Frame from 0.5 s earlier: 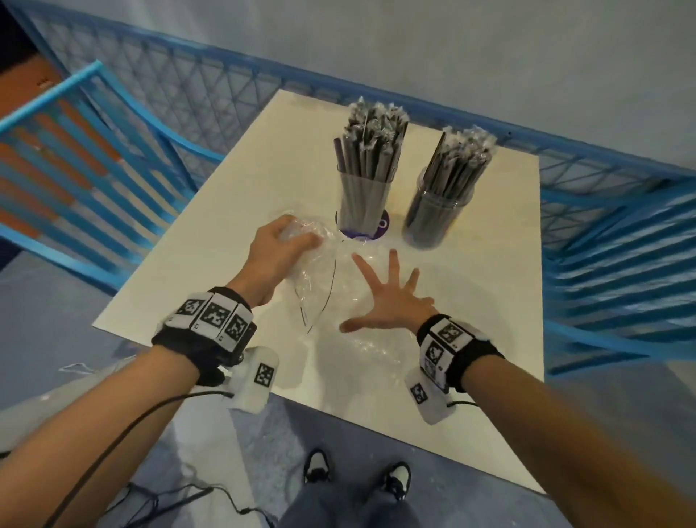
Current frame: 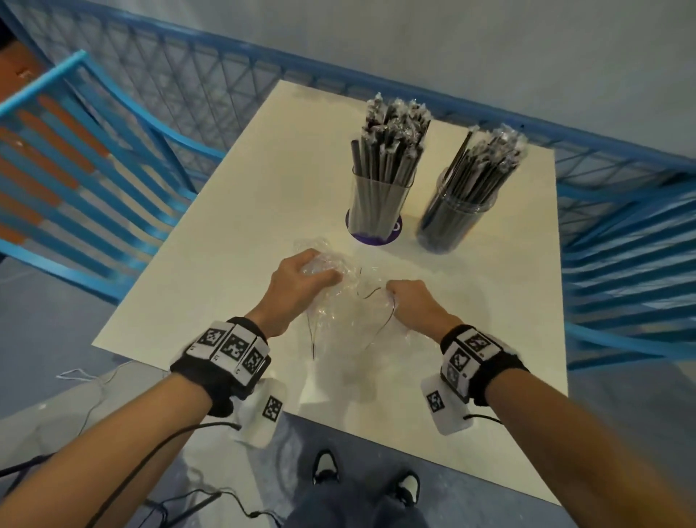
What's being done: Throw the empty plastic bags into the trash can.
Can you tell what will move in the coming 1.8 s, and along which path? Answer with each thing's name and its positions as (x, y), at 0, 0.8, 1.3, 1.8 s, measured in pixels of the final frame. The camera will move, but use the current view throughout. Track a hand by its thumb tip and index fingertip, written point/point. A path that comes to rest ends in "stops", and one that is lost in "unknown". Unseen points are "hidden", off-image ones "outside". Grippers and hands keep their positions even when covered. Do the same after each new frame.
clear plastic bag: (332, 305) (652, 372) outside (561, 444)
clear plastic bag: (376, 319) outside outside (586, 462)
left hand: (342, 273)/(338, 264) outside/(655, 318) outside (557, 454)/(569, 456)
right hand: (396, 300)/(389, 301) outside outside (585, 464)/(586, 458)

